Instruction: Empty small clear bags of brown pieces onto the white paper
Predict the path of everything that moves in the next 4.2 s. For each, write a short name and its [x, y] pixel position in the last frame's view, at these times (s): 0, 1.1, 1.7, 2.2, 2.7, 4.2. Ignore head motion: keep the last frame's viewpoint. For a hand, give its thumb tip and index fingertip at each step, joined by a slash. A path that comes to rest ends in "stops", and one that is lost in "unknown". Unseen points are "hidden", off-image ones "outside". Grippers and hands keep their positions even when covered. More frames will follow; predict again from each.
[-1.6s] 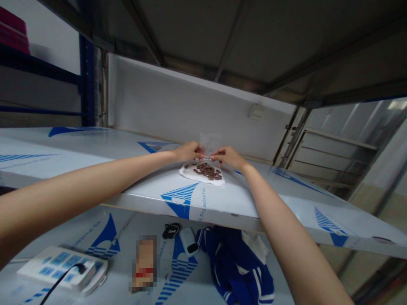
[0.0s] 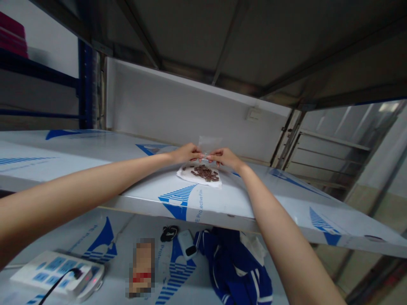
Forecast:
small clear zip bag: [209, 148] [226, 167] [223, 166] [223, 166] hidden hidden
small clear zip bag: hidden hidden [167, 155] [168, 152] [195, 158] [206, 159]
left hand: [205, 156]/[198, 162] [175, 161]/[172, 156] [168, 158]/[170, 154] [172, 152]/[172, 152] [204, 156]/[198, 160] [205, 157]/[202, 161]
right hand: [208, 157]/[208, 160] [234, 153]/[232, 166] [232, 153]/[231, 170] [229, 153]/[230, 169] [215, 149]/[217, 162] [207, 157]/[204, 159]

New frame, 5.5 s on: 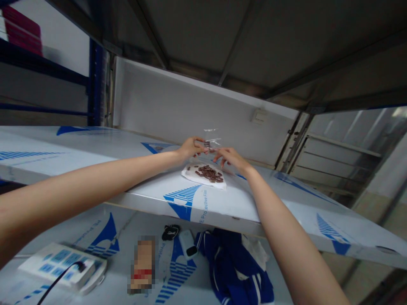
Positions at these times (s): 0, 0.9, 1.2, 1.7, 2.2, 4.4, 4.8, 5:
small clear zip bag: [211, 141] [212, 148] [214, 145] [213, 145] [214, 151] [231, 165] [227, 166] [227, 166]
left hand: [209, 149]/[206, 142] [206, 157]/[206, 152] [206, 157]/[205, 157] [207, 158]/[207, 159] [207, 159]/[206, 161] [170, 155]/[171, 153] [172, 148]/[177, 150] [178, 147]/[179, 149]
right hand: [215, 150]/[209, 154] [214, 157]/[213, 163] [214, 158]/[213, 162] [214, 158]/[212, 161] [211, 159]/[210, 162] [239, 160]/[238, 171] [235, 163]/[235, 174] [233, 161]/[232, 170]

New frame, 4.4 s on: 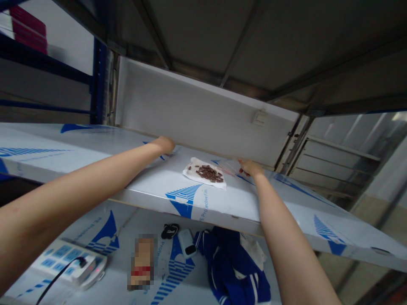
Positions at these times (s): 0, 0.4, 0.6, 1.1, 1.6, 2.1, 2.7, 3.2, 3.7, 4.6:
small clear zip bag: hidden hidden [180, 149] [210, 157] [212, 157] [210, 154] [214, 154] [210, 145] [208, 152] [214, 148]
left hand: [172, 154]/[172, 153] [173, 148]/[178, 150] [180, 147]/[180, 149] [214, 158]/[210, 160] [213, 156]/[208, 159] [206, 148]/[206, 151] [212, 151]/[208, 152] [212, 150]/[211, 156] [204, 152]/[204, 145] [208, 159]/[208, 160]
right hand: [239, 161]/[238, 171] [235, 164]/[235, 175] [233, 162]/[232, 171] [214, 154]/[212, 161] [216, 156]/[214, 161] [218, 157]/[218, 162] [218, 151]/[213, 151] [220, 147]/[211, 147] [212, 157]/[211, 163] [214, 159]/[213, 164]

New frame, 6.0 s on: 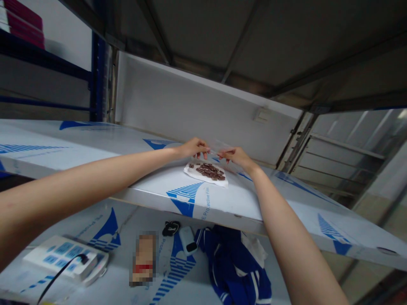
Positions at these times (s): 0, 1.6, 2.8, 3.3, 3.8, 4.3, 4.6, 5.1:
small clear zip bag: [218, 149] [216, 157] [216, 160] [215, 155] [231, 163] [235, 166] stops
left hand: [209, 150]/[208, 155] [216, 161]/[211, 166] [205, 160]/[208, 164] [211, 154]/[206, 162] [198, 137]/[197, 151] [186, 157]/[183, 160] [186, 157]/[183, 159] [185, 150]/[182, 153]
right hand: [218, 155]/[218, 158] [214, 165]/[213, 166] [214, 163]/[217, 167] [218, 153]/[219, 159] [238, 157]/[234, 164] [242, 174]/[241, 178] [242, 173]/[241, 178] [250, 165]/[251, 166]

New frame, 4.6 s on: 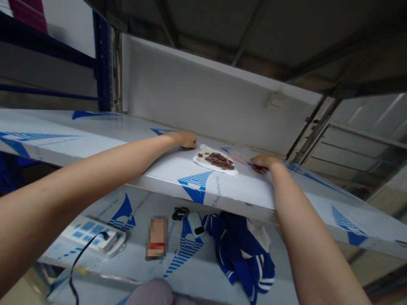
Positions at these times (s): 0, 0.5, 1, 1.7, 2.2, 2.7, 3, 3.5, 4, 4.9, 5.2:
small clear zip bag: [242, 156] [244, 155] [239, 155] [230, 137] [223, 137] [221, 141] [220, 142] [221, 143] [223, 143] [227, 142] [226, 138]
left hand: [195, 146]/[192, 148] [193, 139]/[190, 142] [180, 118]/[178, 121] [219, 133]/[213, 143] [223, 132]/[219, 141] [221, 135]/[218, 141] [223, 134]/[218, 143] [224, 134]/[218, 142] [219, 138]/[213, 145] [222, 142]/[215, 146] [223, 134]/[224, 131]
right hand: [252, 163]/[250, 167] [260, 155]/[261, 156] [246, 160]/[241, 156] [239, 131]/[237, 129] [222, 140]/[218, 122] [220, 139]/[216, 138] [220, 141]/[216, 140] [220, 139]/[216, 141] [227, 141]/[224, 146] [232, 141]/[231, 144] [230, 137]/[231, 141]

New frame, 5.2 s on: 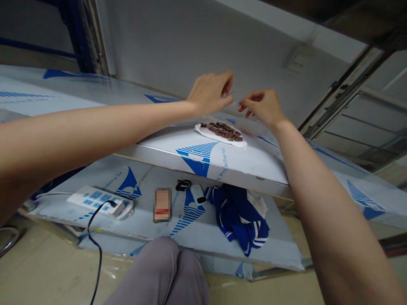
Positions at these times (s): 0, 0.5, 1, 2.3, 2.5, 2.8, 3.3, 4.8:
small clear zip bag: [235, 103] [234, 102] [223, 109] [229, 111] [230, 108] [229, 110] [223, 107] [225, 111]
left hand: [231, 96]/[232, 93] [236, 109]/[241, 88] [222, 115]/[227, 98] [233, 119]/[234, 107] [231, 116]/[232, 104] [230, 119]/[233, 111] [225, 114]/[227, 100] [225, 118]/[228, 107]
right hand: [240, 102]/[239, 106] [238, 102]/[235, 108] [227, 129]/[225, 129] [230, 103]/[231, 106] [233, 102]/[231, 107] [230, 103]/[230, 105] [227, 128]/[227, 130] [232, 102]/[231, 101]

